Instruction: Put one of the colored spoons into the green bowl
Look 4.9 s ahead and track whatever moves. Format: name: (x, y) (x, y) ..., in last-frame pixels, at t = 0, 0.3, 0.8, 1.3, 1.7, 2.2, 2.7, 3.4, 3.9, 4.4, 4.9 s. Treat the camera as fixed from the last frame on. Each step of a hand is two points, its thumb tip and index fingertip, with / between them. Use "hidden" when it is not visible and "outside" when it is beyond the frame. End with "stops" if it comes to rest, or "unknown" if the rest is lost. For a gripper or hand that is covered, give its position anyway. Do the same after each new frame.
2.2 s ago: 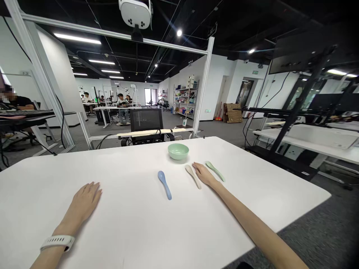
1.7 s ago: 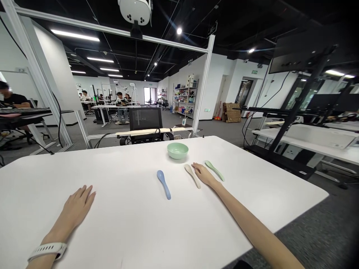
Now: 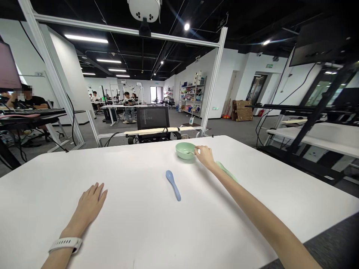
beige spoon: (191, 153) (191, 154) (191, 154) (188, 152) (187, 151) (222, 147) (225, 165) (206, 169) (206, 170) (206, 169) (210, 166)
green spoon: (225, 170) (225, 170) (225, 170) (225, 170) (225, 170) (225, 170) (218, 169) (201, 174) (200, 174) (200, 173) (202, 177)
right hand: (196, 149)/(194, 149) (204, 170)/(199, 166) (205, 170)/(200, 166) (190, 148)/(190, 149) (186, 151)/(187, 151) (221, 150)/(218, 151) (218, 171)/(221, 173) (201, 177)/(204, 180) (201, 177)/(204, 179) (200, 177)/(204, 179) (204, 169)/(205, 172)

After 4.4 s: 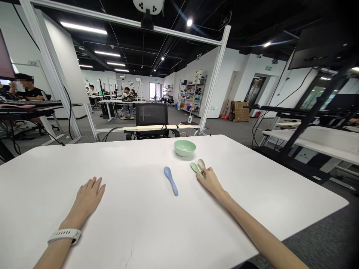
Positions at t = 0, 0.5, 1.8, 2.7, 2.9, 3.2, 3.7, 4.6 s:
beige spoon: (203, 167) (207, 164) (219, 166) stops
right hand: (198, 173)/(201, 176) (201, 166)/(202, 169) (221, 167)/(219, 167) (222, 168)/(220, 167) (222, 168)/(220, 167) (222, 168)/(220, 167) (222, 168)/(220, 166) (203, 168)/(197, 166)

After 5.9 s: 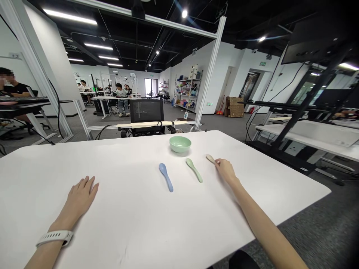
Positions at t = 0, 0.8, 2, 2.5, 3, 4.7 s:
beige spoon: (214, 161) (182, 145) (184, 145) (182, 145) (206, 145) (214, 158)
right hand: (216, 164)/(214, 163) (184, 144)/(183, 146) (198, 158)/(194, 155) (184, 144)/(184, 145) (206, 147)/(207, 150) (210, 160)/(212, 158)

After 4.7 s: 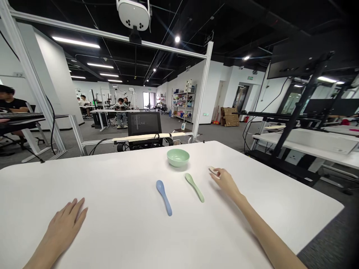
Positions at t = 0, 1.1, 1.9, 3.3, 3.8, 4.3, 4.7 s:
green spoon: (194, 187) (151, 194) hidden hidden (163, 195) stops
blue spoon: (164, 197) (163, 192) (191, 182) (192, 183) (192, 183) (193, 186) (193, 186)
left hand: (82, 209)/(84, 199) (150, 189)/(151, 200) unknown
right hand: (210, 174)/(211, 173) (165, 197)/(162, 183) (193, 187)/(191, 178) (194, 187)/(192, 178) (193, 186)/(191, 178) (199, 175)/(196, 173) (198, 177)/(192, 174)

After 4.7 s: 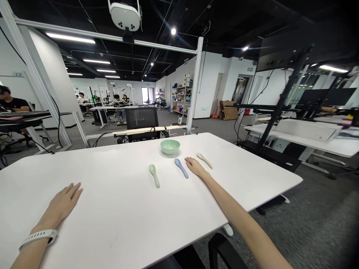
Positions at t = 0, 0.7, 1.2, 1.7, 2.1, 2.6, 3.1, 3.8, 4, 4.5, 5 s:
beige spoon: (205, 160) (205, 160) (204, 159) (187, 145) (171, 146) (174, 148) (174, 148) (174, 148) (174, 148) (172, 148) (165, 154)
left hand: (80, 190)/(78, 185) (80, 191)/(78, 186) (80, 190)/(78, 186) (81, 191)/(78, 186) (81, 191)/(80, 186) (81, 192)/(80, 186) (81, 192)/(79, 186) (82, 191)/(80, 186) (81, 191)/(80, 186) (82, 192)/(81, 186) (97, 183)/(100, 182)
right hand: (188, 162)/(183, 160) (189, 162)/(184, 160) (205, 159)/(204, 158) (190, 148)/(187, 148) (174, 146)/(173, 147) (183, 144)/(181, 144) (190, 162)/(186, 161) (187, 148)/(183, 146) (179, 144)/(178, 144) (173, 147)/(173, 146) (168, 156)/(166, 152)

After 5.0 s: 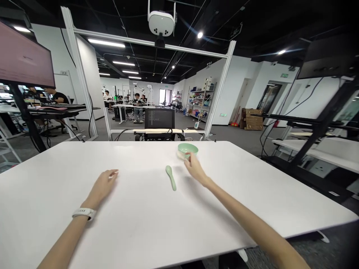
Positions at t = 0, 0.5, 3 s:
beige spoon: (183, 157) (160, 168) hidden
green spoon: (171, 177) (168, 173) (221, 168)
left hand: (119, 173)/(120, 173) (164, 168)/(163, 176) unknown
right hand: (186, 160)/(184, 155) (165, 176)/(165, 170) (224, 171)/(222, 169)

